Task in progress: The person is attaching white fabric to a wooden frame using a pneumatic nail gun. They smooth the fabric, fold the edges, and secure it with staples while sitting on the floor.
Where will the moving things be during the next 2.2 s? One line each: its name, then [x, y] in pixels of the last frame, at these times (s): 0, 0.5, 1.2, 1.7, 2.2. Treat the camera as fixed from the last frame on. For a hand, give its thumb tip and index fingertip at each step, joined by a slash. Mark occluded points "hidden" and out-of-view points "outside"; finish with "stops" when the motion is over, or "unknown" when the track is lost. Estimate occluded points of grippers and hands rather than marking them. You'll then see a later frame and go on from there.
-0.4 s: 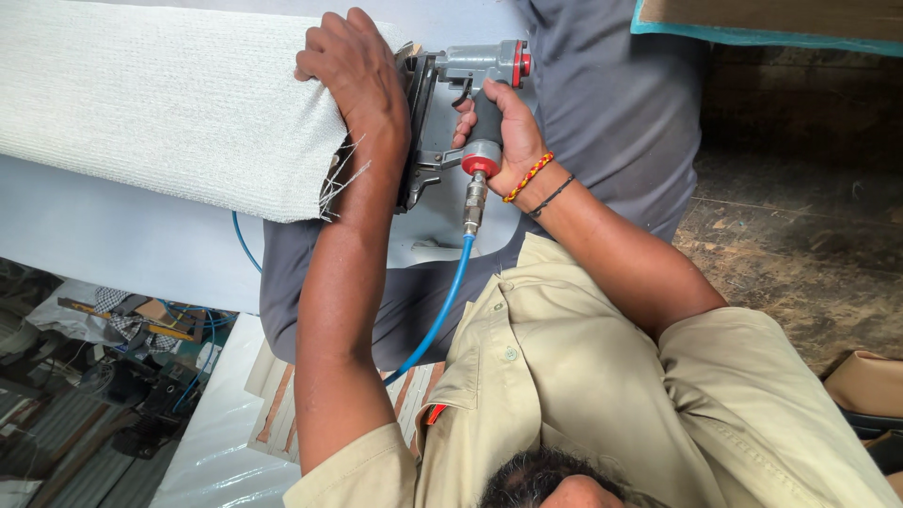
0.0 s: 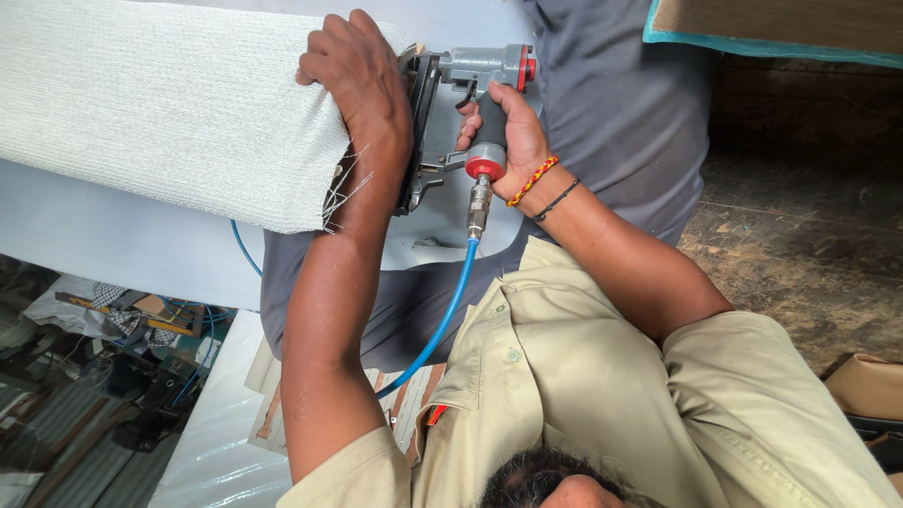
wooden frame wrapped in white fabric: [190, 113] [196, 112] [182, 104] [174, 99] [174, 99]
left hand: [360, 47]/[349, 43] [354, 48]/[344, 39] [346, 50]/[334, 48] [344, 39]/[331, 44] [341, 43]/[332, 46]
right hand: [494, 81]/[469, 105] [498, 82]/[474, 105] [492, 73]/[465, 96] [486, 72]/[457, 90] [481, 66]/[457, 89]

